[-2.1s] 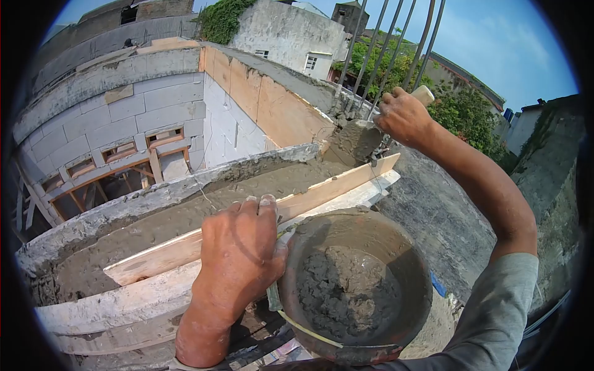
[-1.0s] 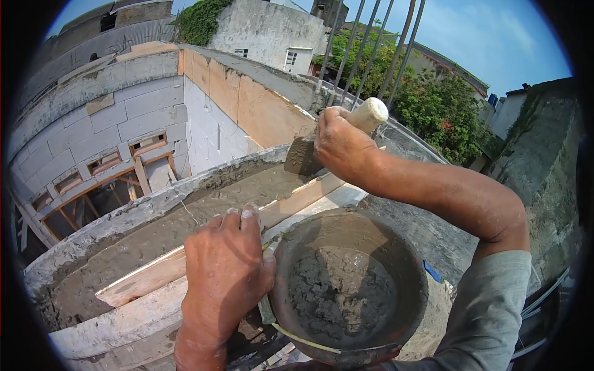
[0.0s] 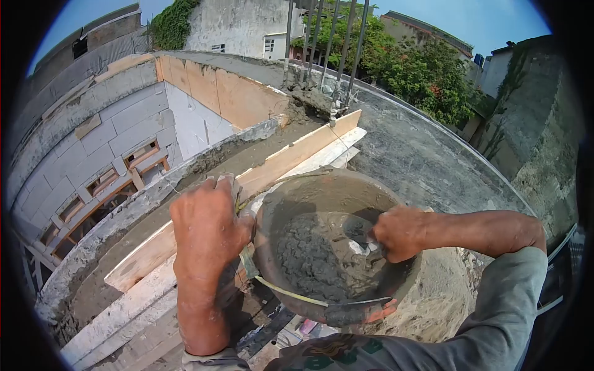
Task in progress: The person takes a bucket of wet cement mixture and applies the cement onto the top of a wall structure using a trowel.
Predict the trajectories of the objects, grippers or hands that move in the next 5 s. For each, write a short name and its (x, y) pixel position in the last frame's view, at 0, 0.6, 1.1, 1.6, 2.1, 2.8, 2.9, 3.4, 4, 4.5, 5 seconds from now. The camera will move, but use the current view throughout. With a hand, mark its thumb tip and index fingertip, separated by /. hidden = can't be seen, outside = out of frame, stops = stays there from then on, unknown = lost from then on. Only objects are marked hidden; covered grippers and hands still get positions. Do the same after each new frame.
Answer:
metal trowel with wooden handle: (357, 245) (376, 230) (410, 172) (437, 123) (366, 68) (370, 72) (372, 73) (412, 53) (344, 67) (340, 67) (368, 29)
round bucket of wet cement: (334, 246) (341, 247) (339, 252) (347, 242) (344, 234) (336, 232) (335, 232) (328, 237) (322, 238) (314, 240) (330, 236)
right hand: (394, 251)/(385, 243) (411, 242)/(401, 228) (446, 194)/(441, 182) (463, 145)/(457, 134) (383, 74)/(382, 70) (392, 71)/(390, 69) (397, 74)/(397, 70) (435, 67)/(432, 60) (369, 60)/(370, 62) (358, 63)/(362, 64) (391, 34)/(389, 31)

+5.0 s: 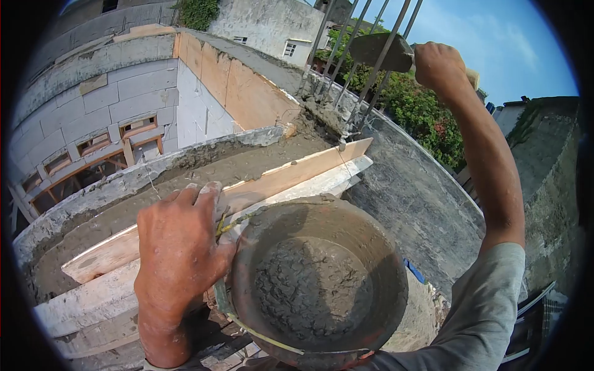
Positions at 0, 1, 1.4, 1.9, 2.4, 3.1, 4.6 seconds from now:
metal trowel with wooden handle: (406, 56) (326, 100) (340, 103) (399, 222) (346, 292) (386, 254) (383, 92)
round bucket of wet cement: (319, 280) (309, 294) (314, 295) (323, 293) (332, 288) (329, 291) (321, 291)
right hand: (428, 68)/(427, 64) (358, 115)/(355, 104) (361, 113)/(363, 106) (443, 232)/(444, 226) (372, 304)/(369, 294) (420, 274)/(419, 267) (404, 100)/(405, 98)

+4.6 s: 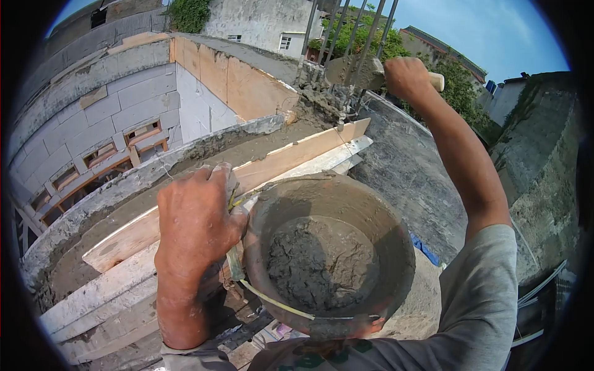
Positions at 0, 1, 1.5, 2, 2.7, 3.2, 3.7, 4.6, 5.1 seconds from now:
metal trowel with wooden handle: (374, 73) (342, 257) (379, 247) (425, 71) (350, 88) (356, 85) (356, 85) (358, 79) (425, 24)
left hand: (232, 214)/(223, 172) (229, 210)/(224, 172) (234, 211)/(219, 188) (230, 214)/(222, 176) (231, 215)/(223, 172) stops
right hand: (394, 78)/(395, 76) (367, 267)/(369, 259) (409, 263)/(414, 255) (448, 84)/(456, 88) (372, 91)/(375, 92) (370, 65)/(378, 58) (363, 49)/(376, 50) (402, 28)/(387, 35) unknown

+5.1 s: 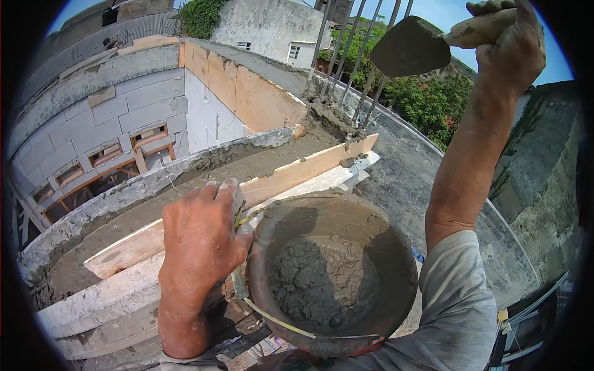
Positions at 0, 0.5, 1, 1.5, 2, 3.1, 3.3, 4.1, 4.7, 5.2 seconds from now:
metal trowel with wooden handle: (438, 42) (339, 90) (346, 81) (339, 95) (344, 99) (340, 100) (339, 105) (343, 94) (344, 91) (333, 110)
round bucket of wet cement: (332, 273) (325, 275) (322, 273) (320, 271) (323, 274) (318, 271) stops

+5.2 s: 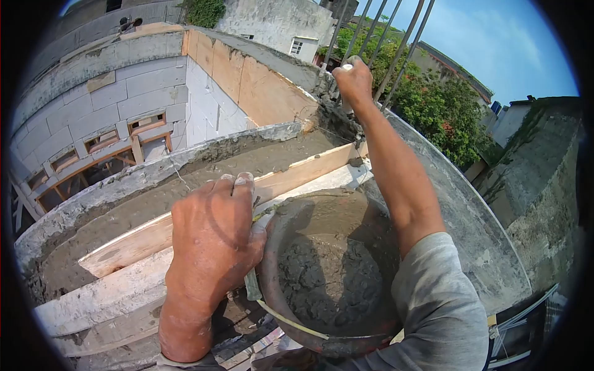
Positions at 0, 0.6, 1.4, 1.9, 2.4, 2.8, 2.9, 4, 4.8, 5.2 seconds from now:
metal trowel with wooden handle: (345, 108) (350, 108) (385, 67) (362, 70) (404, 234) (385, 258) (389, 251) (359, 279) (403, 225) (445, 157)
round bucket of wet cement: (334, 271) (342, 274) (350, 276) (343, 279) (341, 281) (341, 283) (341, 283) (334, 286) (344, 285) (346, 284)
left hand: (252, 226)/(243, 175) (254, 227)/(243, 179) (250, 229)/(244, 178) (251, 229)/(245, 182) (247, 229)/(242, 187) (251, 226)/(243, 191) (249, 224)/(242, 191) (244, 225)/(243, 184) (247, 231)/(244, 188) (254, 228)/(241, 193)
right hand: (338, 69)/(346, 63) (341, 62)/(350, 55) (388, 17)/(397, 18) (364, 8)/(373, 12) (461, 180)/(458, 171) (418, 271)/(419, 261) (424, 267)/(420, 252) (393, 295)/(393, 286) (438, 253)/(446, 241) (475, 181)/(480, 180)

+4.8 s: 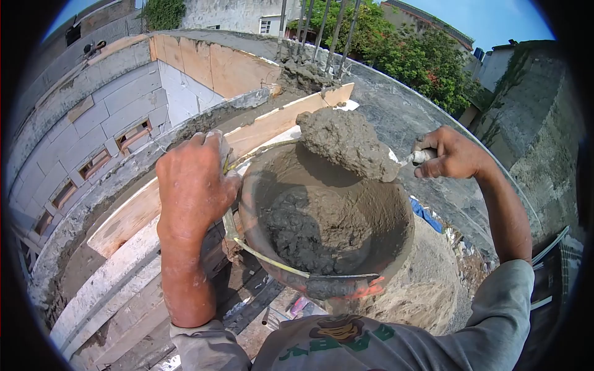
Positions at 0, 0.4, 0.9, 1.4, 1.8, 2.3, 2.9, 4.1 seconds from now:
metal trowel with wooden handle: (376, 154) (406, 85) (330, 48) (337, 44) (331, 53) (329, 61) (331, 43) (331, 52)
round bucket of wet cement: (325, 218) (326, 216) (323, 210) (315, 207) (315, 203) (309, 201) (312, 202) (318, 205)
right hand: (419, 177)/(425, 164) (442, 102)/(449, 102) (355, 50)/(356, 49) (361, 45)/(361, 44) (360, 49)/(360, 50) (359, 56)/(358, 56) (354, 45)/(355, 44) (342, 18)/(349, 15)

